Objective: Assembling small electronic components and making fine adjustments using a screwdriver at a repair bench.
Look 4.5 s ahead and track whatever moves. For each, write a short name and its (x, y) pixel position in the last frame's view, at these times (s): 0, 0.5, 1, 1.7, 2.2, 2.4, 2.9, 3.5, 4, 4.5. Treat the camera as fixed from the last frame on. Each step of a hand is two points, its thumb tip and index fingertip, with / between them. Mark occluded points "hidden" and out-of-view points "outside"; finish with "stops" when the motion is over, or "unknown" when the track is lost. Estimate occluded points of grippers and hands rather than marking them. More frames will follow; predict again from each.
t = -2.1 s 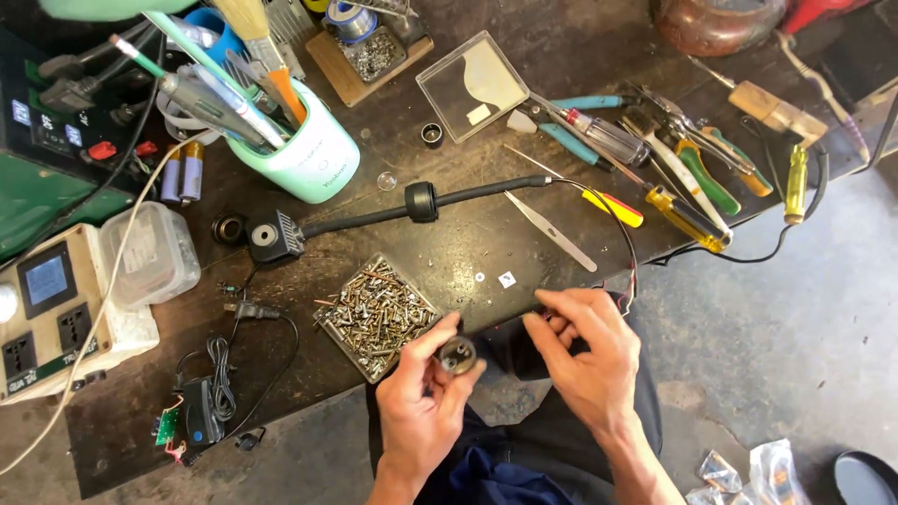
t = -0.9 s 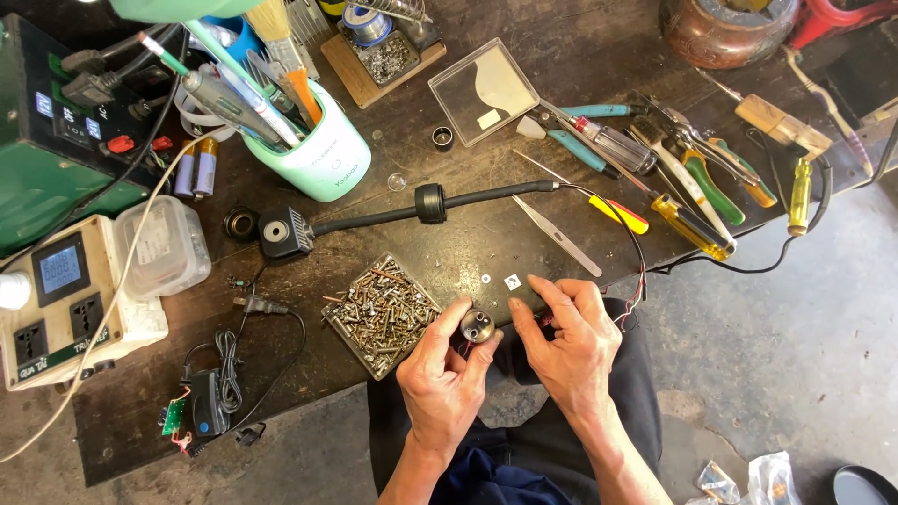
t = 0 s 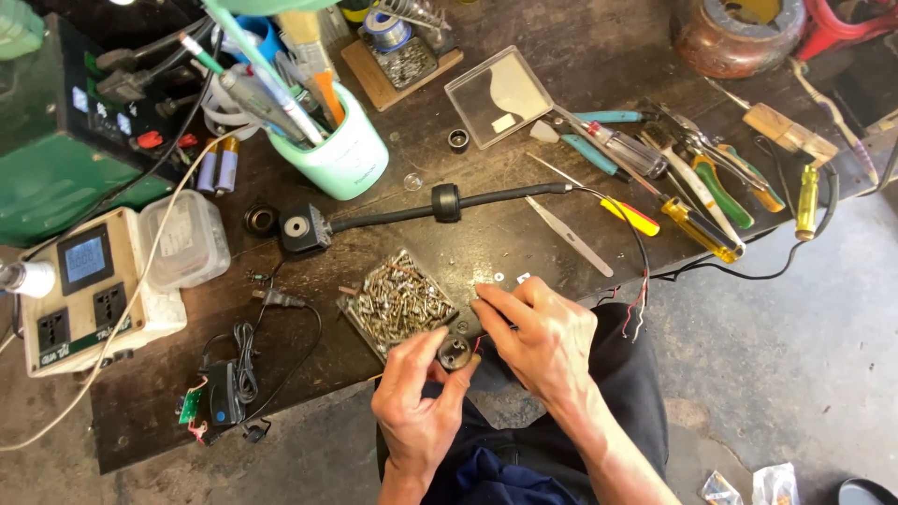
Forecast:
round metal lamp housing: (453, 352) (445, 337) (471, 321) stops
small white square LED chip: (523, 278) (523, 278) (525, 283) (521, 282) (522, 282) (522, 282) (516, 293) (501, 364) (487, 367) (470, 320)
left hand: (470, 358)/(444, 331) (461, 343)/(437, 316) (484, 330)/(460, 304) (480, 334)/(457, 306) (480, 339)/(457, 306) (480, 342)/(456, 306) (476, 345)/(450, 304) (499, 385)/(492, 357) (482, 380)/(476, 359) (466, 320)/(467, 309)
right hand: (479, 295)/(479, 288) (529, 278)/(529, 275) (525, 293)/(534, 279) (524, 285)/(529, 282) (527, 292)/(530, 281) (527, 294)/(527, 279) (526, 294)/(523, 290) (523, 375)/(511, 375) (507, 384)/(495, 379) (513, 342)/(530, 311)

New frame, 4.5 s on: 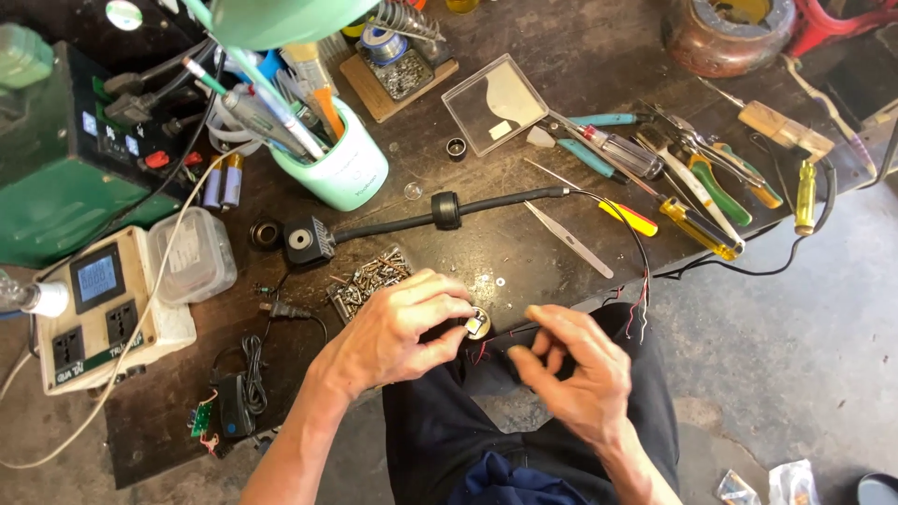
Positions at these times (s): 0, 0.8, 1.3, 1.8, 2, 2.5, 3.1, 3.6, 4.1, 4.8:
left hand: (468, 325)/(470, 314) (466, 318)/(477, 313) (467, 319)/(476, 311) (474, 327)/(474, 311) (474, 325)/(474, 312) (475, 327)/(474, 313) (475, 328)/(479, 314) (473, 334)/(473, 318) (471, 346)/(461, 317) (475, 351)/(465, 329)
right hand: (516, 345)/(532, 313) (481, 345)/(490, 307) (482, 343)/(491, 307) (483, 343)/(489, 310) (483, 343)/(489, 312) (484, 343)/(489, 311) (485, 345)/(489, 314) (490, 335)/(491, 315) (483, 327)/(490, 322) (482, 330)/(491, 322)

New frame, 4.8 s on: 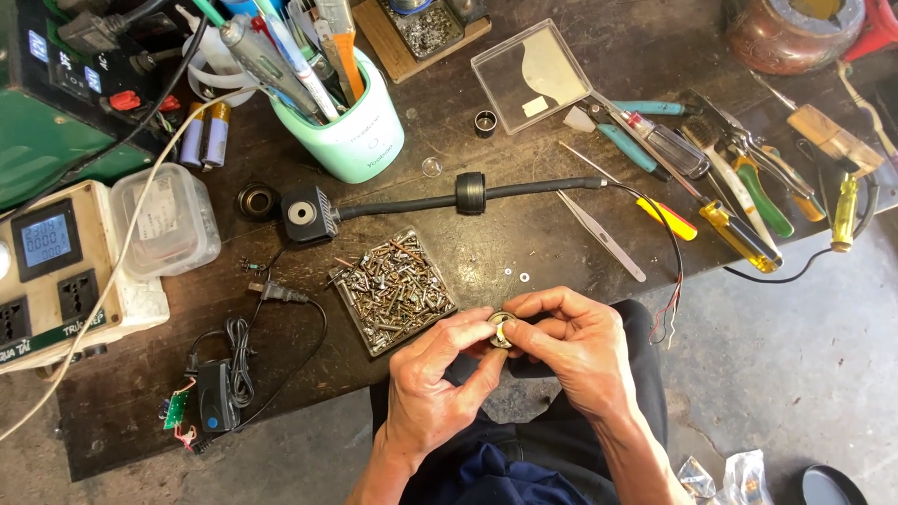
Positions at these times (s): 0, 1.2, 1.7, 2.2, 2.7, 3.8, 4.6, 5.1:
left hand: (504, 353)/(496, 330) (505, 351)/(500, 327) (501, 353)/(500, 329) (500, 352)/(499, 330) (501, 350)/(500, 327) (501, 345)/(504, 329) (504, 349)/(502, 330) (485, 334)/(496, 313)

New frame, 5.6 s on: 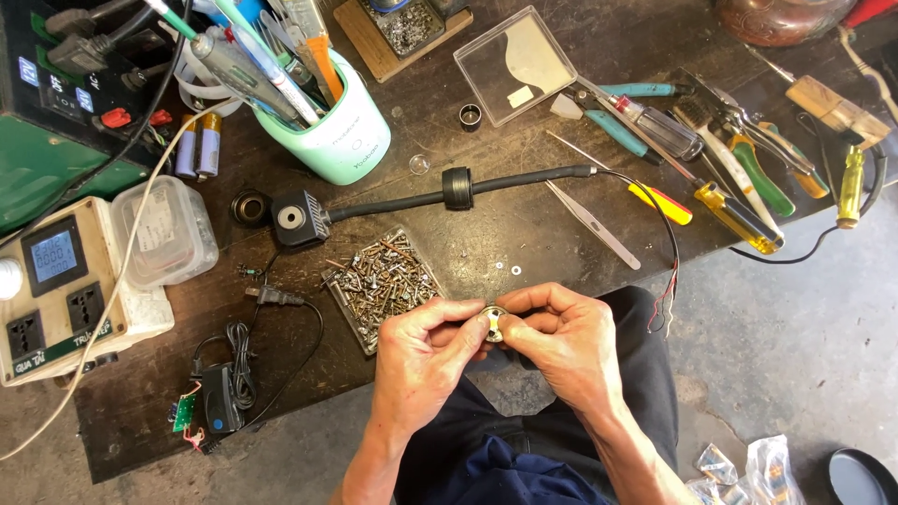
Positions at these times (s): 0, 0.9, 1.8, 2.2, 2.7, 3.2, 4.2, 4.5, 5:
left hand: (488, 326)/(489, 308) (492, 323)/(490, 311) (478, 330)/(485, 305) (503, 356)/(472, 308) (499, 348)/(484, 326) stops

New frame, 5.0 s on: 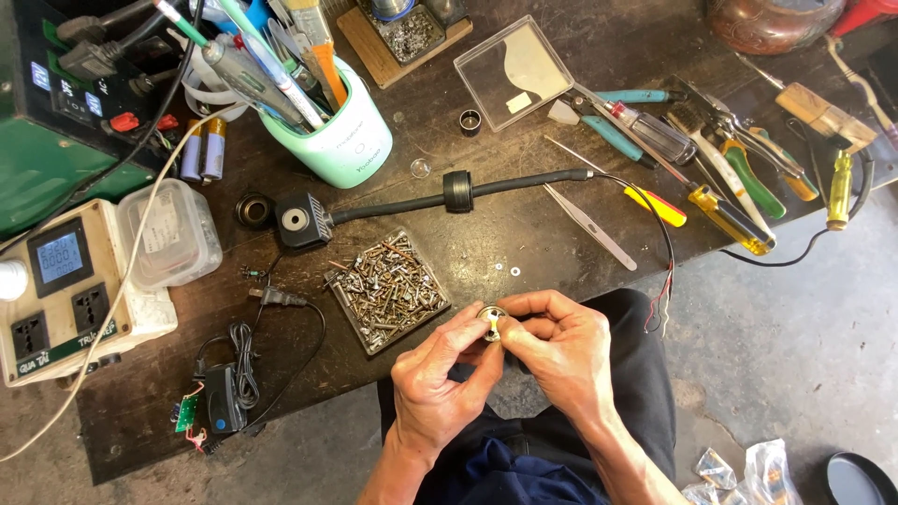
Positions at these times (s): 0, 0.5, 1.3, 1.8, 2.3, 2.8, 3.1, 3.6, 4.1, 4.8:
left hand: (497, 342)/(486, 323) (500, 342)/(476, 309) (506, 334)/(484, 300) (502, 329)/(480, 295) (499, 330)/(475, 297) (496, 333)/(472, 300) (497, 333)/(473, 300) (500, 331)/(473, 301) (502, 332)/(480, 307) (506, 336)/(469, 299)
right hand: (501, 323)/(500, 312) (505, 329)/(504, 309) (536, 312)/(525, 302) (562, 300)/(559, 288) (531, 292)/(537, 285) (546, 308)/(545, 293) stops

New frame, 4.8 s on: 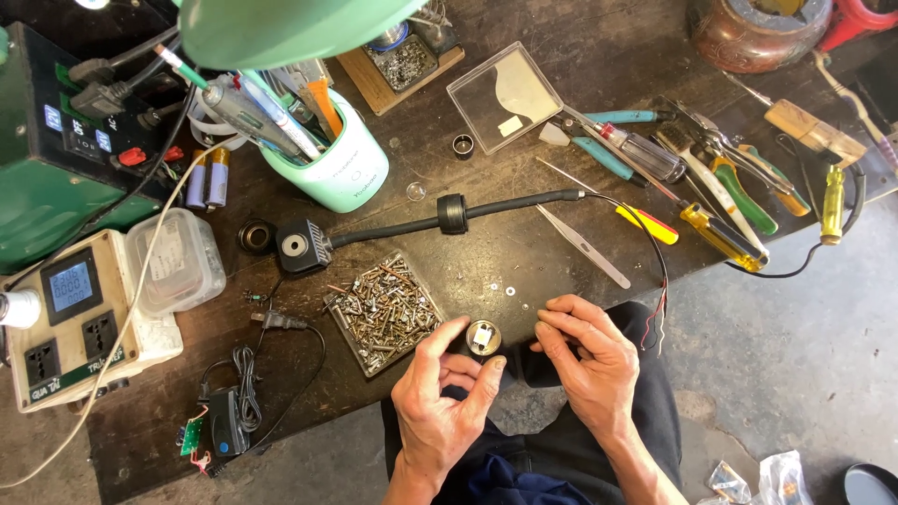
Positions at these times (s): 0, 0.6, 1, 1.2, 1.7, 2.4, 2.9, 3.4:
left hand: (500, 359)/(463, 322) (509, 354)/(483, 323) stops

